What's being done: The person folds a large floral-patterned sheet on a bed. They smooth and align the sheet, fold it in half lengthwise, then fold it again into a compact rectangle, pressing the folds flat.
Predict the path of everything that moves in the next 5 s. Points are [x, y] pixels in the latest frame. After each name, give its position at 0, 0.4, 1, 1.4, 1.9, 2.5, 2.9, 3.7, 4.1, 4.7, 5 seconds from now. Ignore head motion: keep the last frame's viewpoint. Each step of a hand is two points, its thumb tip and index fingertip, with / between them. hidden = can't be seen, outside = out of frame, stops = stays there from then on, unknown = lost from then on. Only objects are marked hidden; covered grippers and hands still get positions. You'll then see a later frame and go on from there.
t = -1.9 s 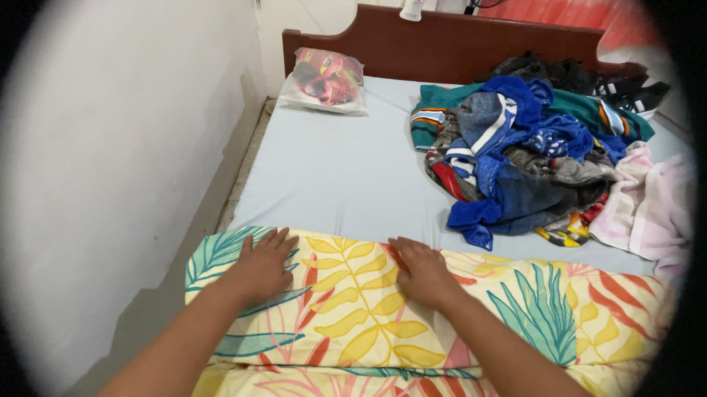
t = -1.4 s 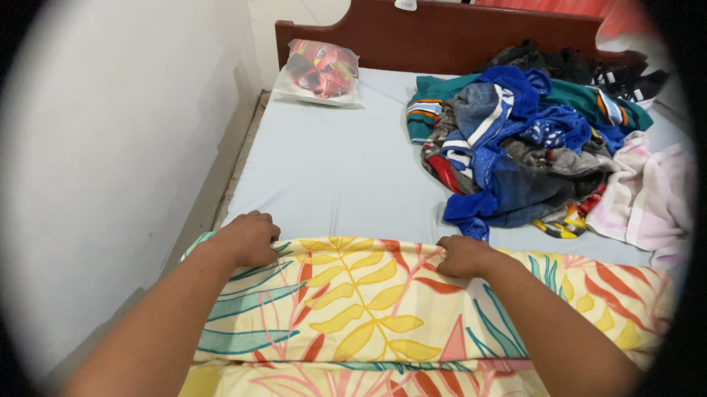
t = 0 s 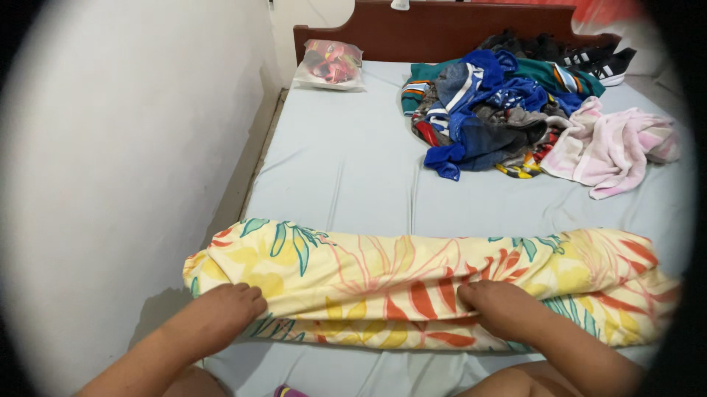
yellow floral-patterned sheet: [420, 289] [422, 293] [419, 294] [409, 301] [405, 311] [419, 313] [437, 311] [450, 304] [472, 307] [445, 312] [445, 307]
left hand: [241, 318]/[251, 317] [304, 317]/[301, 307] [309, 264]/[284, 240] [370, 275]/[345, 241] [441, 299]/[423, 265] [468, 337]/[467, 321] [533, 332]/[533, 299] [551, 297]/[549, 291] [574, 303]/[568, 294] [565, 347]/[558, 340] [564, 358]/[572, 323]
right hand: [475, 309]/[471, 304] [464, 328]/[458, 320] [464, 338]/[460, 334] [466, 346]/[463, 339] [485, 345]/[482, 339] [553, 318]/[548, 313] [610, 283]/[609, 269] [618, 244]/[621, 244] [684, 248]/[689, 247] [660, 279]/[667, 281] [647, 253]/[655, 263]

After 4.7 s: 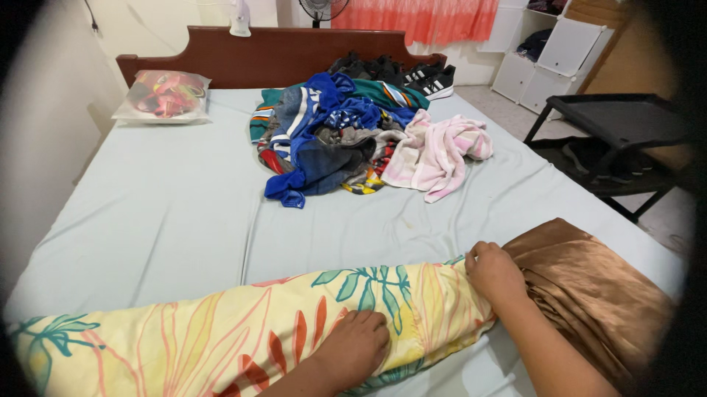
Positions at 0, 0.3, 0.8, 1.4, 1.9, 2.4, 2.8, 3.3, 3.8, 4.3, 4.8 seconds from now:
yellow floral-patterned sheet: [278, 342] [281, 335] [283, 327] [294, 325] [278, 325] [281, 332] [276, 336] [275, 335] [243, 345] [241, 339] [233, 329]
left hand: [384, 349]/[381, 342] [388, 360]/[394, 321] [385, 318]/[380, 298] [363, 292]/[357, 268] [376, 312]/[370, 283] [380, 325]/[365, 290] [389, 341]/[373, 297] [354, 339]/[339, 288] [296, 308]/[294, 281] [187, 336]/[163, 299] [72, 286]/[75, 280]
right hand: [468, 257]/[476, 257] [458, 235]/[468, 243] [450, 229]/[458, 226] [486, 213]/[496, 218] [473, 256]/[487, 255] [484, 265]/[500, 268] [494, 273]/[495, 268] [429, 286]/[442, 259] [379, 269]/[392, 243] [219, 342]/[232, 294] [226, 330]/[232, 285]

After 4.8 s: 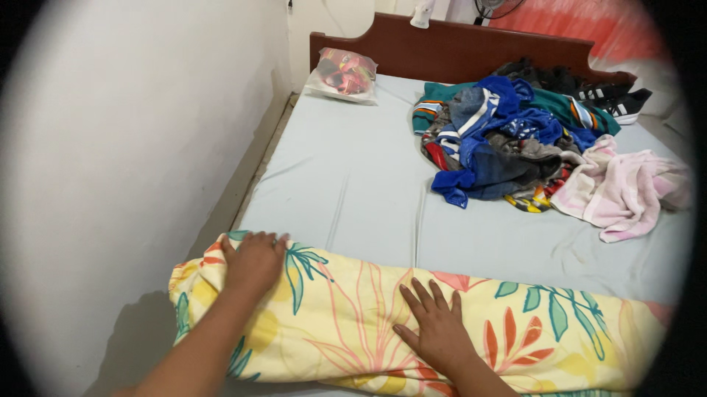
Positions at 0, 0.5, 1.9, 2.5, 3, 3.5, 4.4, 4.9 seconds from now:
yellow floral-patterned sheet: [403, 329] [405, 325] [399, 323] [399, 324] [395, 325] [399, 325] [409, 329] [419, 342]
left hand: [280, 244]/[275, 238] [237, 238]/[230, 244] [270, 318]/[266, 269] [221, 343]/[257, 291] [214, 300]/[226, 291] [251, 348]/[243, 304] [240, 328]/[253, 288] [215, 323]/[240, 290]
right hand: [396, 327]/[404, 285] [397, 322]/[404, 281] [296, 361]/[296, 310] [298, 330]/[285, 300] [283, 332]/[290, 301] [309, 341]/[303, 306] [309, 342]/[310, 329] [358, 371]/[354, 358]

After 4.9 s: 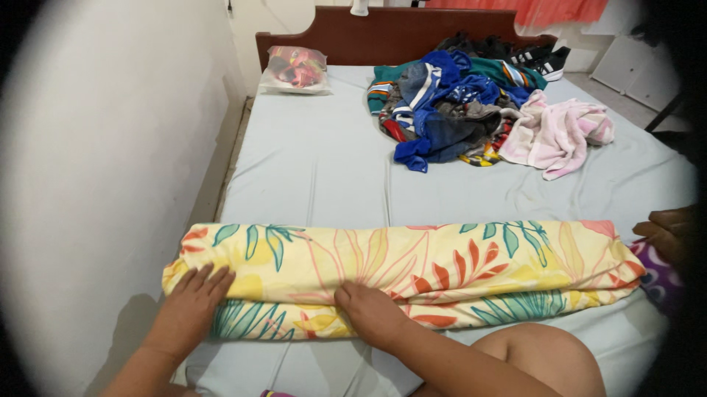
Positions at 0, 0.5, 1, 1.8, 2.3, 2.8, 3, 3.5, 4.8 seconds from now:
left hand: [211, 300]/[229, 267] [320, 328]/[334, 303] [404, 334]/[413, 311] [431, 329]/[434, 317] [438, 336]/[442, 321] [460, 342]/[461, 309] [484, 312]/[486, 282] [561, 289]/[553, 251] [587, 269]/[579, 241]
right hand: [349, 313]/[344, 304] [435, 306]/[432, 293] [446, 325]/[445, 319] [537, 297]/[528, 284] [557, 291]/[549, 289] [557, 284]/[571, 263] [555, 279]/[567, 260] [576, 264]/[583, 249] [587, 233]/[609, 238]

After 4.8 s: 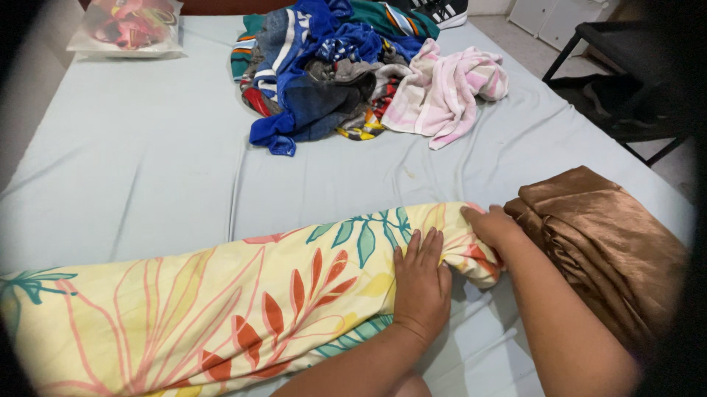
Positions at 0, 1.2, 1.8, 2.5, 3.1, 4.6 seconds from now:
yellow floral-patterned sheet: [254, 309] [177, 331] [175, 331] [158, 337] [166, 326] [155, 332]
left hand: [446, 270]/[441, 235] [293, 234]/[310, 234] [317, 275]/[307, 279] [314, 277]/[293, 250] [315, 276]/[296, 246] [264, 359]/[268, 349]
right hand: [466, 213]/[493, 213] [376, 218]/[365, 207] [330, 263]/[332, 222] [321, 269]/[315, 238] [324, 260]/[324, 229] [326, 260]/[330, 229]

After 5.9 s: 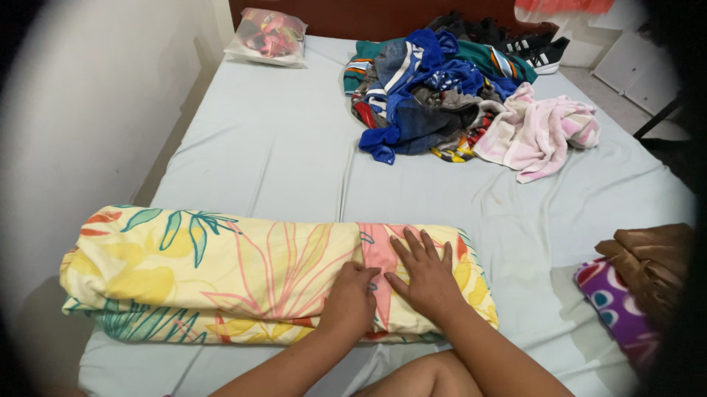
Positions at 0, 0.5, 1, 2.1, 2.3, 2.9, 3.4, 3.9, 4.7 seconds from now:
yellow floral-patterned sheet: [282, 281] [277, 280] [279, 282] [352, 271] [349, 270] [303, 266] [296, 266] [296, 263] [305, 265]
left hand: [365, 296]/[375, 273] [360, 288]/[363, 259] [398, 288]/[395, 251] [467, 273]/[451, 239] [445, 268]/[445, 246] [385, 219]/[389, 226] [349, 246]/[331, 231] [372, 246]/[367, 218] [308, 282]/[297, 239]
right hand: [387, 276]/[394, 240] [383, 280]/[380, 250] [414, 268]/[415, 241] [538, 218]/[542, 218] [519, 209]/[526, 206] [404, 233]/[390, 216] [362, 243]/[363, 213] [377, 238]/[376, 214] [330, 242]/[343, 210]

